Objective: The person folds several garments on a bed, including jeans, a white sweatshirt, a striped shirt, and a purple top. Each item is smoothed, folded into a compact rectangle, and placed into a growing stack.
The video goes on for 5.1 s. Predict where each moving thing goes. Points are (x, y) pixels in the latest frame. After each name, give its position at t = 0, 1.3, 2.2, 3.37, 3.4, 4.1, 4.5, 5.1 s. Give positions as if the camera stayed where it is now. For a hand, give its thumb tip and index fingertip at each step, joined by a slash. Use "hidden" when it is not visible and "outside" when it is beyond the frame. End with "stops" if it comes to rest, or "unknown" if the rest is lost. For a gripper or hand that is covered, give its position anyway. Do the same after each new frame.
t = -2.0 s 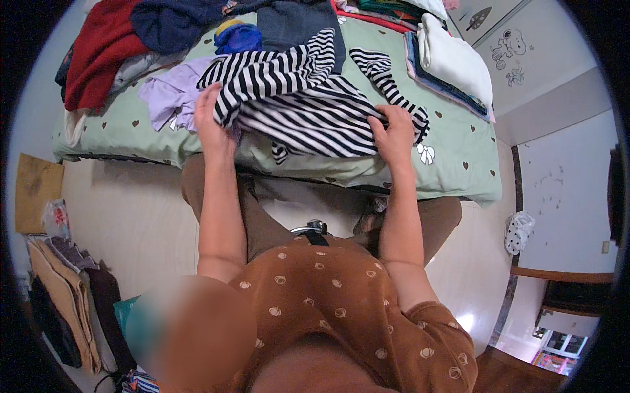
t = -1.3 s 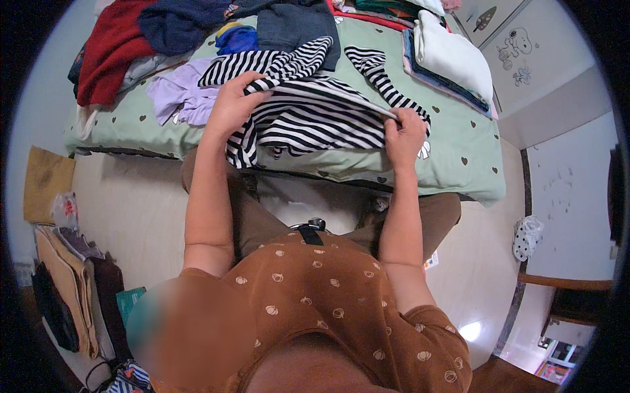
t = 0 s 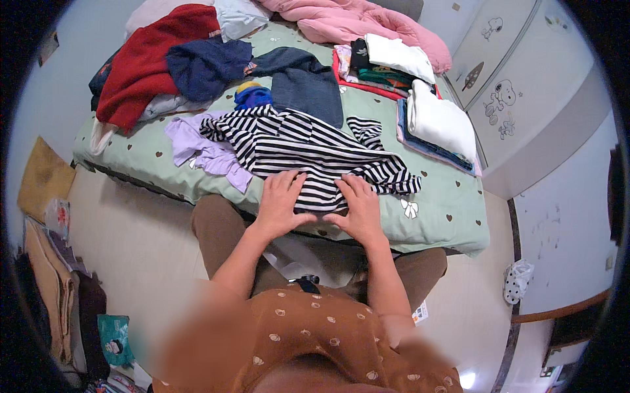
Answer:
black and white striped shirt: (307, 157) (319, 165) (318, 166) (309, 171) (313, 157) (304, 129) (305, 136) (310, 155)
left hand: (312, 215)/(304, 176) (305, 187)/(296, 165) (245, 136)/(245, 138) (273, 141)/(270, 136) (272, 126)/(268, 122) (252, 165)/(251, 155) (283, 182)/(285, 159) (274, 212)/(271, 205)
right hand: (328, 212)/(340, 184) (417, 147)/(408, 136) (399, 154)/(396, 153) (369, 155)/(366, 141) (367, 142)/(365, 128) (381, 175)/(378, 160) (381, 190)/(371, 181) (392, 208)/(383, 203)

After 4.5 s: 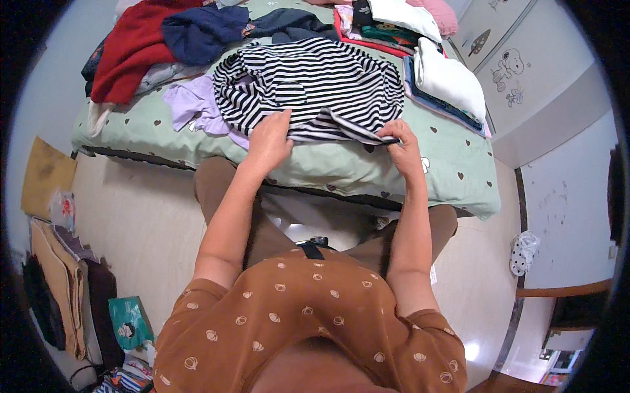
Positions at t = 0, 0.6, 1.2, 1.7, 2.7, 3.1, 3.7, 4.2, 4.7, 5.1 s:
black and white striped shirt: (310, 90) (317, 109) (318, 112) (321, 114) (322, 113) (322, 118) (331, 120) (324, 120) (327, 122) (334, 119)
left hand: (289, 138)/(290, 115) (281, 169)/(277, 162) (340, 148)/(340, 125) (344, 198)/(363, 159) (343, 140)/(345, 120) (348, 193)/(362, 156) (341, 193)/(340, 185) (340, 184)/(341, 184) (340, 177)/(342, 179) (330, 145)/(341, 144)
right hand: (391, 146)/(381, 135) (403, 164)/(394, 159) (396, 92)/(393, 87) (433, 114)/(421, 104) (402, 97)/(407, 91) (470, 123)/(466, 111) (483, 151)/(477, 138) (459, 133)/(466, 138) (492, 135)/(488, 127) (439, 81)/(439, 75)

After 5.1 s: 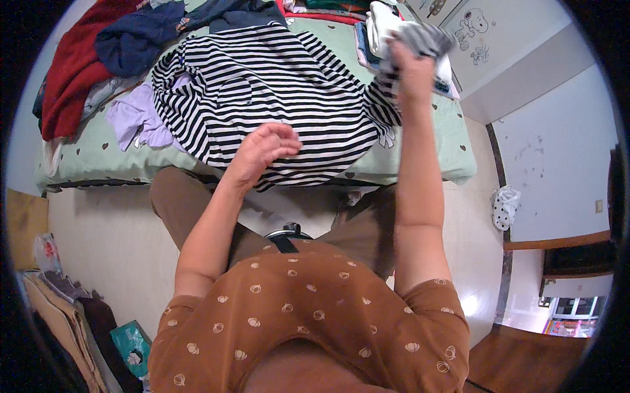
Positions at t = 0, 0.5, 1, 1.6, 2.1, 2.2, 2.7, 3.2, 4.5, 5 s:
black and white striped shirt: (279, 103) (269, 107) (265, 107) (256, 105) (264, 99) (259, 100) (257, 100) (250, 100) (273, 105) (274, 104)
left hand: (277, 134)/(291, 130) (231, 115)/(253, 104) (235, 129)/(245, 117) (175, 130)/(170, 120) (174, 91)/(173, 86) (162, 93)/(163, 88) (130, 110)/(134, 100) (184, 86)/(184, 76) (224, 114)/(212, 97) (210, 102)/(192, 86)
right hand: (393, 44)/(393, 38) (357, 113)/(378, 100) (380, 119)/(388, 115) (267, 137)/(266, 105) (218, 159)/(207, 126) (219, 159)/(206, 126) (202, 140)/(196, 112) (229, 91)/(220, 85) (364, 97)/(371, 83) (353, 87)/(358, 83)

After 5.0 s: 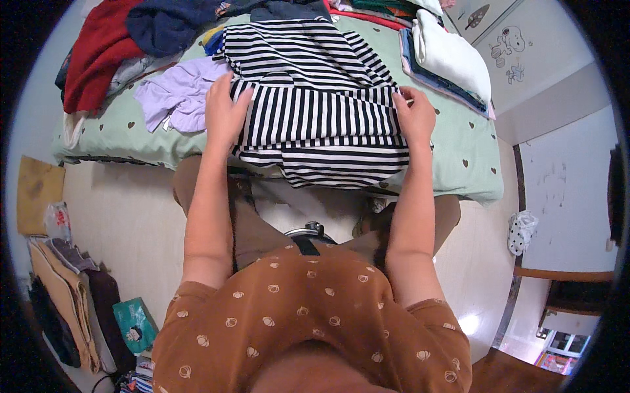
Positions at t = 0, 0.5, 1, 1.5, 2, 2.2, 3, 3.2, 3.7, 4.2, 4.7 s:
black and white striped shirt: (315, 101) (312, 105) (313, 103) (317, 105) (311, 107) (312, 103) (319, 114) (321, 121) (323, 119) (320, 130) (321, 128)
left hand: (248, 91)/(230, 73) (240, 35)/(242, 43) (228, 32)/(232, 30) (240, 21)/(242, 19) (240, 24)/(243, 27) (234, 18)/(237, 14) (204, 70)/(210, 56) (210, 116)/(218, 107) (207, 117)/(206, 116) (204, 148)/(196, 155) (215, 104)/(218, 97)
right hand: (397, 95)/(402, 91) (355, 42)/(364, 51) (409, 33)/(411, 35) (404, 32)/(402, 28) (387, 37)/(383, 39) (397, 31)/(396, 27) (427, 86)/(421, 75) (427, 132)/(416, 122) (434, 129)/(433, 127) (443, 160)/(447, 165) (441, 121)/(435, 111)

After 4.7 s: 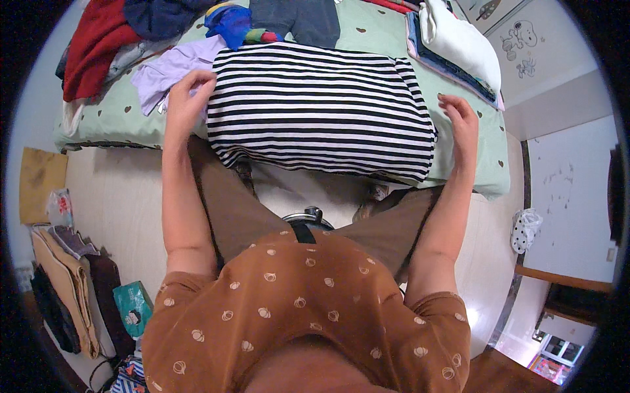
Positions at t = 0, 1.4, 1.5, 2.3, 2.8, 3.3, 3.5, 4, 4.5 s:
black and white striped shirt: (320, 110) (319, 109) (319, 109) (320, 86) outside (323, 69) (324, 69) (327, 78) (326, 83)
left hand: (211, 84)/(214, 78) (236, 63)/(237, 50) (235, 61)/(236, 53) (195, 35)/(209, 8) outside (234, 112)/(239, 93) (228, 116)/(232, 107) (227, 106)/(221, 90) (220, 120)/(220, 107)
right hand: (447, 108)/(441, 97) (394, 94)/(389, 81) (395, 94)/(389, 81) (447, 87)/(435, 58) (451, 13)/outside (414, 126)/(416, 111) (423, 132)/(426, 121) (420, 137)/(427, 135) (429, 143)/(431, 139)

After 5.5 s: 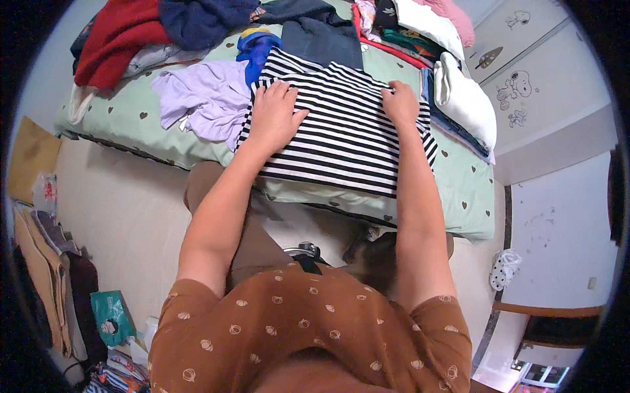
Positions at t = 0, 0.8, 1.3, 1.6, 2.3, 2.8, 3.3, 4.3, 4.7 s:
black and white striped shirt: (335, 126) (337, 133) (337, 131) (337, 132) (337, 129) (339, 127) (349, 131) (339, 130) (338, 126)
left hand: (303, 111)/(296, 89) (316, 56)/(309, 54) (320, 88)/(322, 79) (323, 88)/(320, 83) (316, 77)/(310, 73) (288, 118)/(277, 93) (254, 146)/(238, 131) (240, 146)/(230, 134) (245, 146)/(245, 136)
right hand: (384, 88)/(390, 87) (388, 97)/(396, 95) (387, 91)/(388, 94) (402, 100)/(399, 94) (371, 107)/(378, 89) (392, 160)/(405, 138) (427, 183)/(429, 188) (383, 163)/(402, 140) (320, 76)/(343, 67)

